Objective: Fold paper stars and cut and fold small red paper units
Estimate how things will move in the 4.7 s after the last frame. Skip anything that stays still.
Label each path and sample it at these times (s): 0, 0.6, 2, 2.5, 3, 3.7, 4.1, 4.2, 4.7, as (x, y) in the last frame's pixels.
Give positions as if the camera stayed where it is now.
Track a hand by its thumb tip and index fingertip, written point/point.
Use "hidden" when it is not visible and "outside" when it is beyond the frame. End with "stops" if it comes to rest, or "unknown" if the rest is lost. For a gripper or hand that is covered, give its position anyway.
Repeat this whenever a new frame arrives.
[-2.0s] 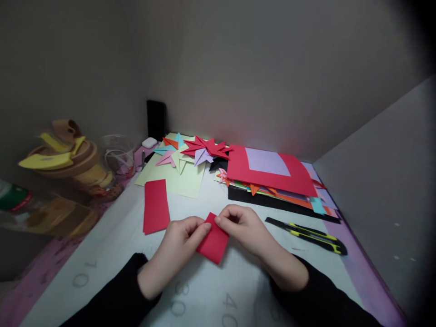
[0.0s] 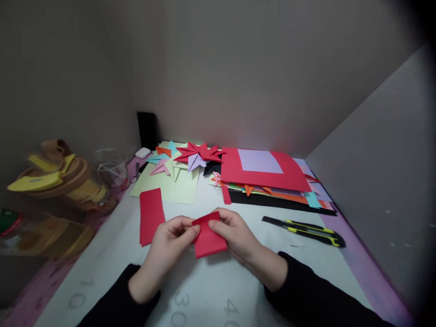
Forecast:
small folded red paper: (209, 235) (211, 242) (186, 223) (205, 235) (205, 238) (204, 228) (209, 223) (207, 222) (204, 223)
left hand: (199, 227)/(197, 231) (195, 230)/(198, 229) (180, 215)/(180, 215) (187, 213)/(182, 210) (201, 230)/(200, 238) (204, 234)/(188, 245) (202, 229)/(197, 239) (205, 230)/(201, 237) (212, 233)/(210, 237)
right hand: (209, 224)/(210, 226) (219, 230)/(215, 229) (216, 222)/(220, 233) (212, 222)/(216, 233) (208, 226)/(209, 236) (213, 219)/(214, 228) (215, 215)/(217, 222) stops

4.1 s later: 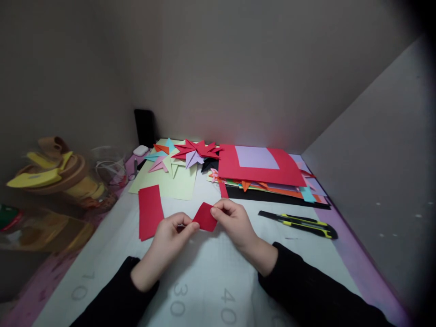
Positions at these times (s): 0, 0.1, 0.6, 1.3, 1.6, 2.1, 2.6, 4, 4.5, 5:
small folded red paper: (206, 217) (204, 217) (202, 217) (204, 210) (200, 217) (199, 226) (198, 240) (206, 225) (206, 228) (201, 233)
left hand: (200, 223)/(194, 233) (202, 224)/(198, 231) (209, 226)/(207, 231) (207, 224)/(202, 231) (194, 213)/(194, 222) (181, 207)/(178, 215) (197, 219)/(197, 225) (201, 225)/(196, 232) (198, 227)/(194, 236) (201, 223)/(199, 225)
right hand: (212, 209)/(214, 216) (211, 209)/(214, 217) (210, 209)/(212, 217) (214, 202)/(217, 211) (200, 225)/(202, 229) (204, 234)/(207, 235) (198, 234)/(211, 243) (205, 220)/(215, 233) (203, 227)/(215, 237) (204, 219)/(206, 229)

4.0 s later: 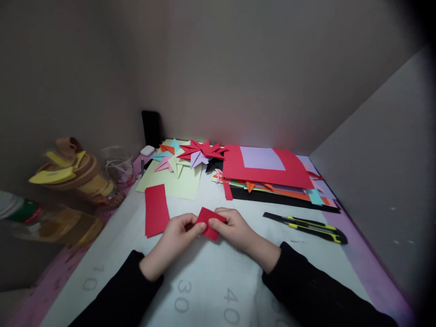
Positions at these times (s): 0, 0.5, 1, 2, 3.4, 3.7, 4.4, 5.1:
small folded red paper: (210, 224) (210, 227) (205, 232) (219, 230) (217, 254) (221, 241) (218, 236) (219, 243)
black and yellow utility knife: (308, 227) (308, 227) (308, 227) (302, 225) (308, 218) (291, 228) (258, 246) (260, 251)
left hand: (205, 224)/(200, 231) (202, 226)/(198, 234) (205, 222)/(203, 224) (219, 233)/(211, 211) (227, 245)/(214, 226) (219, 246)/(220, 251) (213, 238)/(215, 237) (213, 245)/(218, 244)
right hand: (209, 219)/(219, 232) (207, 227)/(219, 236) (208, 219)/(210, 229) (302, 226)/(289, 208) (311, 232)/(298, 211) unknown

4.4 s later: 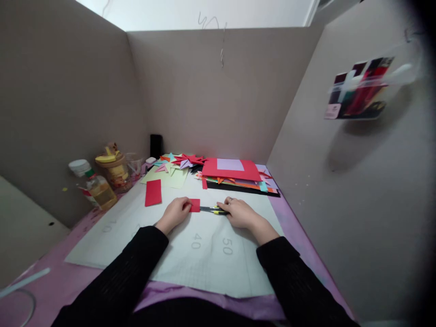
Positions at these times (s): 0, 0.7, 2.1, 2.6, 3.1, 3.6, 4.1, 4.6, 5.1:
black and yellow utility knife: (219, 212) (220, 214) (216, 218) (213, 219) (205, 222) (218, 208) (220, 201) (218, 202) (217, 202)
left hand: (189, 205)/(192, 207) (189, 208)/(193, 211) (187, 215)/(192, 217) (187, 215)/(192, 216) unknown
right hand: (228, 213)/(216, 204) (229, 215)/(217, 207) (226, 220)/(214, 214) (223, 223)/(212, 215) (214, 225)/(202, 217) (229, 211)/(216, 201) (230, 208)/(221, 196) (228, 208)/(218, 197) (228, 208)/(218, 197)

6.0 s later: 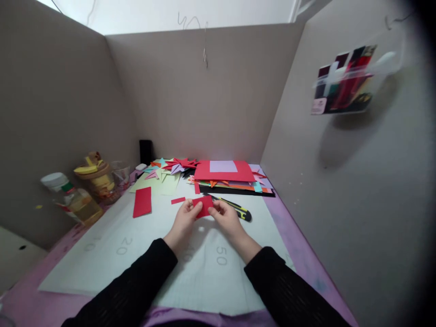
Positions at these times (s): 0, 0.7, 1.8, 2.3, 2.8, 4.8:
small folded red paper: (203, 206) (212, 213) (211, 215) (205, 222) (211, 216) (220, 205)
left hand: (202, 203)/(198, 207) (207, 217)/(207, 207) (205, 218)/(207, 207) (203, 213)/(204, 215) (207, 218)/(205, 225) unknown
right hand: (211, 207)/(210, 205) (216, 205)/(218, 212) (215, 205)/(216, 212) (211, 213)/(209, 220) (217, 206)/(215, 214) (228, 199)/(228, 206)

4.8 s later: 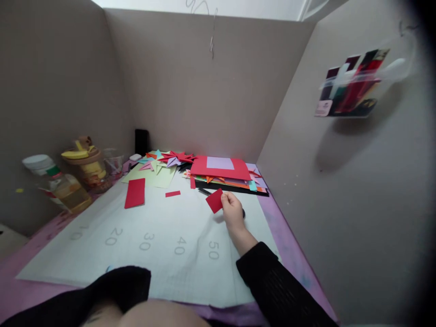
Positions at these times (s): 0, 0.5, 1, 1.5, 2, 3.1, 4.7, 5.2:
small folded red paper: (215, 201) (215, 203) (211, 200) (190, 210) (173, 197) (169, 207) (167, 208) hidden
black and yellow utility knife: (222, 202) (222, 202) (222, 202) (222, 202) (208, 197) (198, 209) (189, 215) (185, 220)

